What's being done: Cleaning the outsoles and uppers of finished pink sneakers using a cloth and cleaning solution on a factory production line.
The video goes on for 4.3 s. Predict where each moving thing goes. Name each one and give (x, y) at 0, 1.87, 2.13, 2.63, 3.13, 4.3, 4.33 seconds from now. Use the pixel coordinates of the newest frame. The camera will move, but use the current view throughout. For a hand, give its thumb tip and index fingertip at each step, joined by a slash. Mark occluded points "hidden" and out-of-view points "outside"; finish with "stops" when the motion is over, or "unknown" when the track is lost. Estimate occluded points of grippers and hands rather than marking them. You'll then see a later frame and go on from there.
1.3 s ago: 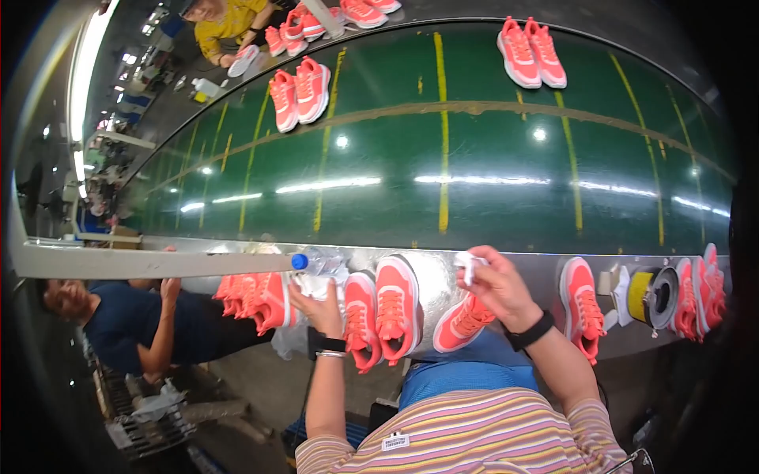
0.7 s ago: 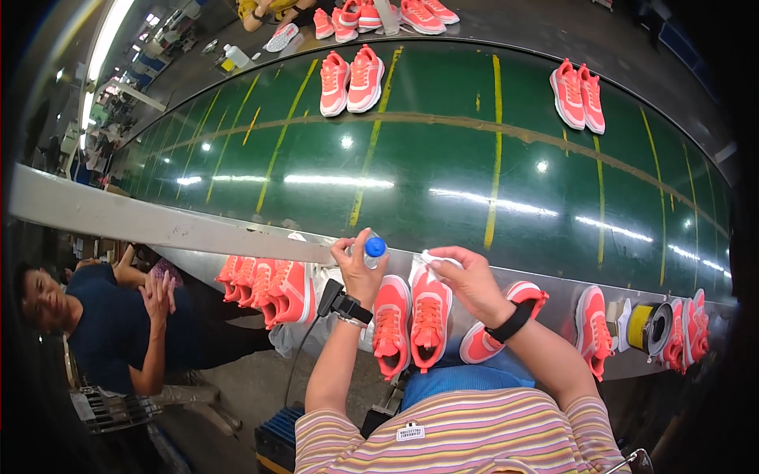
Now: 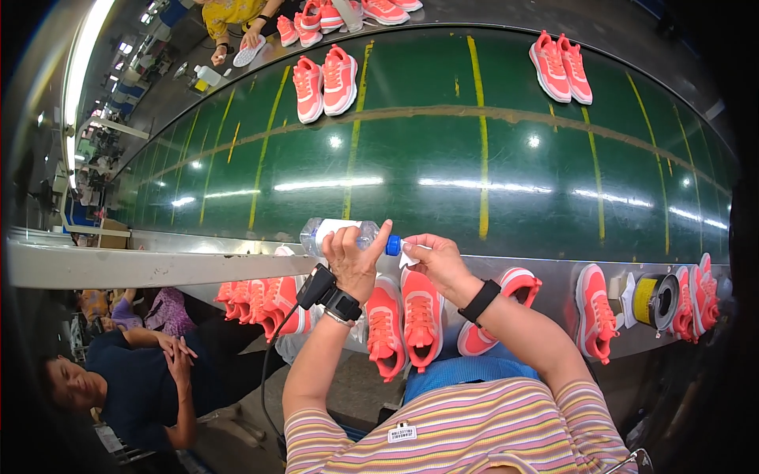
clear plastic bottle with blue cap: (344, 238) (347, 265) stops
small white cloth: (410, 254) hidden (513, 314) (563, 320) (544, 322) hidden hidden
pink sneaker with white sole: (498, 312) (514, 300) (504, 306) (534, 301) (505, 307) (497, 307) (498, 311)
left hand: (364, 247)/(387, 225) (498, 318)/(495, 280) (495, 316)/(489, 276) (502, 330)/(534, 303) (486, 339)/(509, 333) (502, 352)/(521, 342) (498, 349)/(517, 341)
right hand: (404, 245)/(402, 243) (519, 291)/(519, 287) (514, 316)/(512, 314) (562, 313)/(560, 310) (542, 318)/(540, 314) (477, 254)/(475, 253) (482, 255)/(480, 254)

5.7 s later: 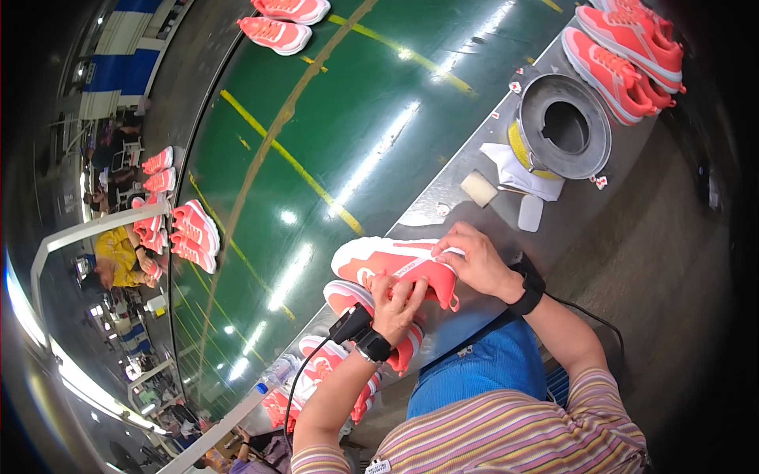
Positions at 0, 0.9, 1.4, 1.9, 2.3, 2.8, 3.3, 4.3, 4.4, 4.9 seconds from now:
small white cloth: (451, 251) (463, 249) (450, 253) (425, 254) (570, 204) (571, 136) (560, 204) (488, 255) (496, 249) (446, 290)
pink sneaker with white sole: (395, 265) (395, 279) (395, 279) (397, 282) (394, 279) (397, 273) (398, 268) (395, 264) (396, 268) (395, 301)
left hand: (412, 300)/(425, 280) (423, 313)/(431, 297) (424, 313)/(432, 299) (427, 315)/(433, 301) (415, 315)/(423, 294) (417, 303)/(423, 278) (424, 302)/(442, 275) (425, 299)/(436, 270) (415, 302)/(415, 268) (421, 319)/(380, 282)
right hand: (445, 257)/(441, 253) (444, 259)/(442, 254) (433, 259)/(429, 254) (422, 261)/(416, 260) (565, 203)/(559, 196) (568, 138)/(568, 133) (556, 201)/(555, 187) (479, 256)/(476, 251) (487, 251)/(484, 245) (436, 291)/(432, 282)

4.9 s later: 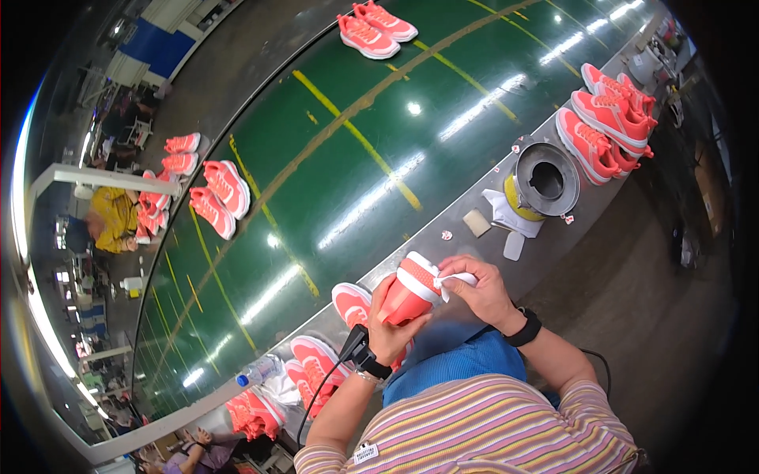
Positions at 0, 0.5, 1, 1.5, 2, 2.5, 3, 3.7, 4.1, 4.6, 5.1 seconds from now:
small white cloth: (453, 282) (431, 262) (383, 284) (420, 327) (426, 266) (431, 293) (429, 303) (456, 334) (504, 304) (463, 272) (463, 272)
pink sneaker with white sole: (365, 320) (365, 320) (365, 320) (365, 320) (365, 320) (365, 320) (365, 320) (365, 320) (365, 320) (365, 320) (388, 313)
pink sneaker with white sole: (409, 292) (395, 319) (401, 341) (410, 349) (418, 322) (425, 331) (428, 329) (427, 330) (398, 285) (404, 287) (414, 289)
left hand: (425, 313)/(397, 278) (399, 343)/(373, 306) (358, 359)/(364, 313) (365, 357)/(377, 321) (388, 308)/(392, 296) (405, 321)/(406, 308) (414, 318)/(410, 306) (409, 317)/(409, 307) (370, 270)/(372, 264) (447, 308)/(455, 287) (392, 338)/(386, 324)
right hand: (445, 282)/(443, 276) (424, 262)/(423, 260) (373, 292)/(371, 286) (411, 336)/(407, 332) (419, 273)/(417, 267) (427, 298)/(424, 295) (421, 308)/(419, 303) (448, 339)/(449, 337) (500, 304)/(497, 301) (488, 277)/(477, 265) (437, 301)/(432, 274)

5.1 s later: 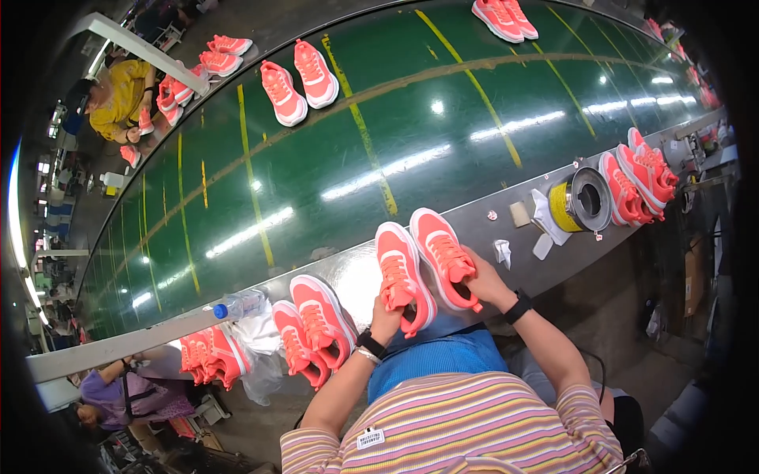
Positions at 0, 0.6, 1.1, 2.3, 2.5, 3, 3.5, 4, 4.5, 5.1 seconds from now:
small white cloth: (503, 252) (503, 252) (503, 252) (506, 250) (491, 248) (452, 247) (456, 250) (466, 252) (465, 275) (484, 257)
pink sneaker with white sole: (403, 277) (387, 283) (386, 294) (381, 291) stops
pink sneaker with white sole: (445, 258) (447, 281) (451, 289) (450, 302) (452, 304) (456, 302) (457, 300) (458, 298) (455, 286) (461, 291)
left hand: (403, 304)/(399, 288) (382, 312)/(382, 296) (364, 320)/(370, 304) (444, 297)/(430, 281) (449, 301)/(430, 285) (459, 311)/(430, 288) (459, 317)/(428, 290) (469, 316)/(427, 288) (474, 318)/(430, 290) (482, 323)/(433, 299)
right hand: (461, 277)/(461, 250) (457, 308)/(463, 270) (464, 303)/(457, 282) (501, 255)/(507, 237) (489, 249)/(487, 242) (444, 250)/(445, 248) (447, 258)/(448, 257) (456, 256)/(456, 256) (466, 279)/(461, 275) (472, 261)/(474, 256)

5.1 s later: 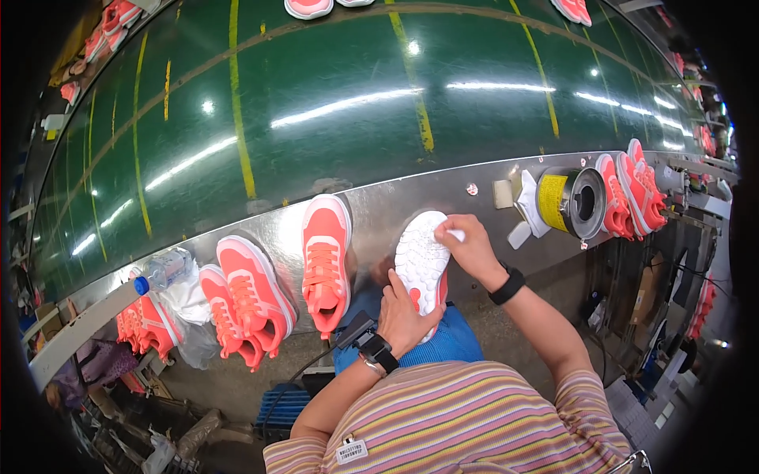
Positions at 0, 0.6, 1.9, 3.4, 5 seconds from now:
small white cloth: (454, 236) (506, 219) (425, 238) (412, 236) hidden
pink sneaker with white sole: (422, 273) (418, 271) (411, 293) (416, 298) (408, 298)
left hand: (440, 309)/(387, 271) (416, 285)/(413, 266) (411, 307)/(390, 273) (420, 316)/(396, 280) (406, 318)/(394, 287)
right hand: (438, 236)/(442, 230) (507, 214)/(504, 212) (417, 241)/(417, 237) (409, 238)/(412, 240) (433, 245)/(434, 244)

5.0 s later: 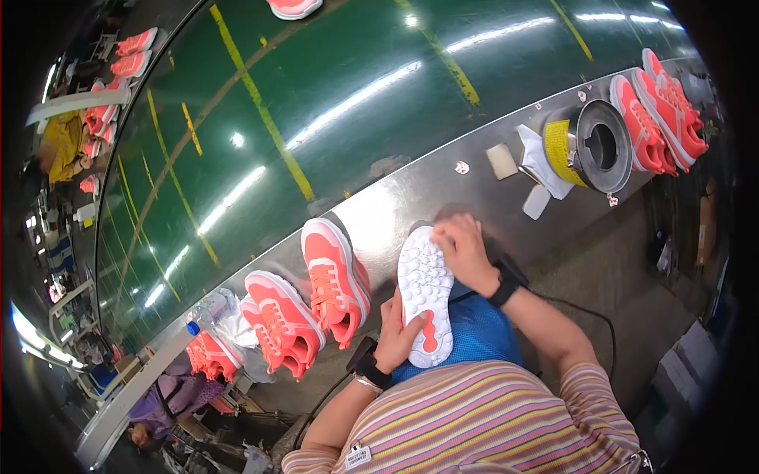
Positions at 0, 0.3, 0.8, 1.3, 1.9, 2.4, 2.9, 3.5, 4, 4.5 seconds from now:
small white cloth: hidden (431, 240) (410, 237) (406, 249) (407, 258) (423, 265) (434, 252) (434, 250) (436, 290) (417, 289)
pink sneaker with white sole: (426, 295) (430, 293) (433, 295) (430, 301) (432, 297) (433, 293) (430, 294) (426, 290) (428, 286) (408, 253)
left hand: (424, 317)/(412, 285) (433, 315)/(402, 280) (440, 314)/(406, 278) (436, 313)/(404, 279) (438, 316)/(401, 282) (438, 315)/(402, 279) (432, 318)/(405, 282) (419, 304)/(404, 275) (414, 292)/(408, 273) (390, 253)/(396, 239)
right hand: (436, 237)/(437, 236) (428, 244)/(427, 238) (417, 241)/(417, 236) (415, 240)/(416, 241) (418, 249)/(413, 249) (430, 260)/(424, 256) (440, 244)/(441, 244) (440, 254)/(442, 255) (444, 296)/(444, 295) (424, 292)/(427, 288)

